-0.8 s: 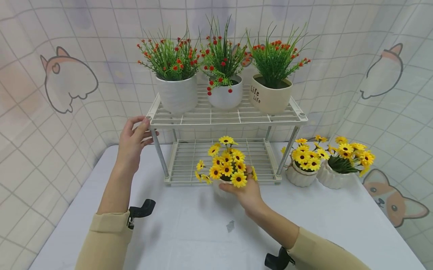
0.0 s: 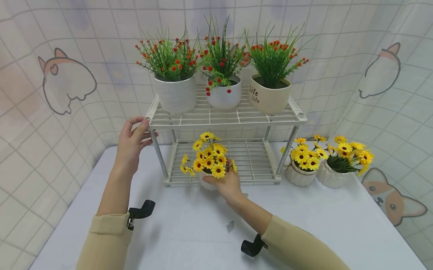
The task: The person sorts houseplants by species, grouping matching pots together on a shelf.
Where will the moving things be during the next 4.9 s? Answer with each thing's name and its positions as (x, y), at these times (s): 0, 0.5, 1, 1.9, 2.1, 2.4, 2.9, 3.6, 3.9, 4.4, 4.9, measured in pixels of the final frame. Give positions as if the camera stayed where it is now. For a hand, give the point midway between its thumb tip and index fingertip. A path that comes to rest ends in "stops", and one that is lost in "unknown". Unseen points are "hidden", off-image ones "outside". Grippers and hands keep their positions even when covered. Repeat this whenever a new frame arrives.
yellow daisies in ribbed white pot: (210, 165) (199, 160) (192, 157) stops
right hand: (213, 165) (203, 162) (194, 159) (200, 159) (204, 165) (212, 176) (242, 189) (282, 183) (295, 181) (303, 172) (300, 165)

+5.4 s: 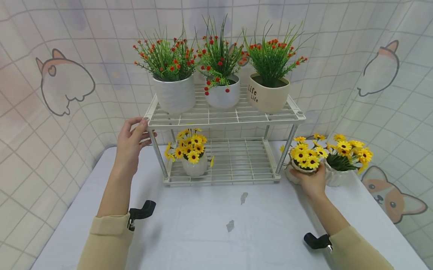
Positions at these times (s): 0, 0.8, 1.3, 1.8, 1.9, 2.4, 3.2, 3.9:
yellow daisies in twine-tied pot: (304, 160) (308, 165) (307, 168) (297, 169) (293, 169) (279, 168) (263, 164) (250, 161)
right hand: (299, 163) (303, 165) (299, 168) (287, 170) (284, 170) (272, 170) (257, 167) (247, 163)

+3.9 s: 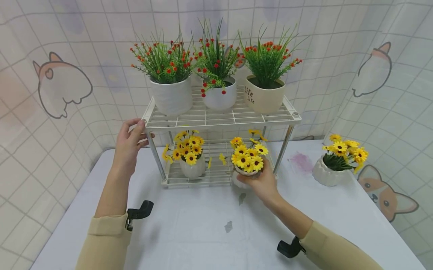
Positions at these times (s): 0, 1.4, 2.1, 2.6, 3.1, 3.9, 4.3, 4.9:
yellow daisies in twine-tied pot: (247, 162) (226, 152) (222, 151) stops
right hand: (245, 164) (224, 156) (221, 155) (229, 163) (244, 172) (292, 169) (316, 171) (329, 169)

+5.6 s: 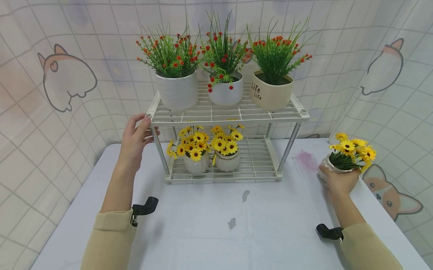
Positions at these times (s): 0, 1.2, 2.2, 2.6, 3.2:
yellow daisies with dark leaves in wide white pot: (344, 160) (325, 163) (292, 173) (273, 165) hidden
right hand: (333, 163) (316, 166) (282, 175) (266, 168) unknown

